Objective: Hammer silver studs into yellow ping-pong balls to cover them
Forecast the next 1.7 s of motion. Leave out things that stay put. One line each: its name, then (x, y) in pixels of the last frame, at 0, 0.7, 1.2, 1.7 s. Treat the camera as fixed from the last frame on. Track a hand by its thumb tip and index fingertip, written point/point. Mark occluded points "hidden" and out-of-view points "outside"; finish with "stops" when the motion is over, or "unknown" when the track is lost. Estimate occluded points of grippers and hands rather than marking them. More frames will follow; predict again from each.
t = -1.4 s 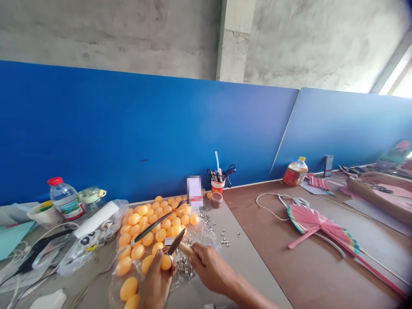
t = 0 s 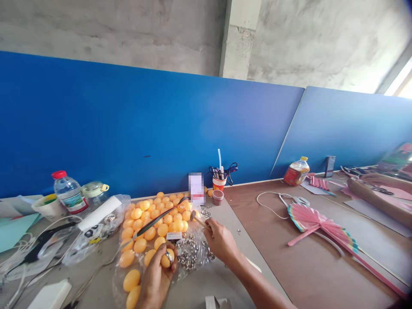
wooden-handled hammer: (210, 227) (212, 237) (214, 240) (214, 240)
studded yellow ping-pong ball: (167, 258) (167, 257) (167, 257) (170, 250)
left hand: (169, 244)/(170, 249) (171, 248)/(169, 247) (172, 246)/(170, 246) (172, 246)/(171, 237)
right hand: (207, 230)/(205, 229) (208, 238)/(206, 235) (201, 244)/(201, 248) (203, 246)/(201, 248)

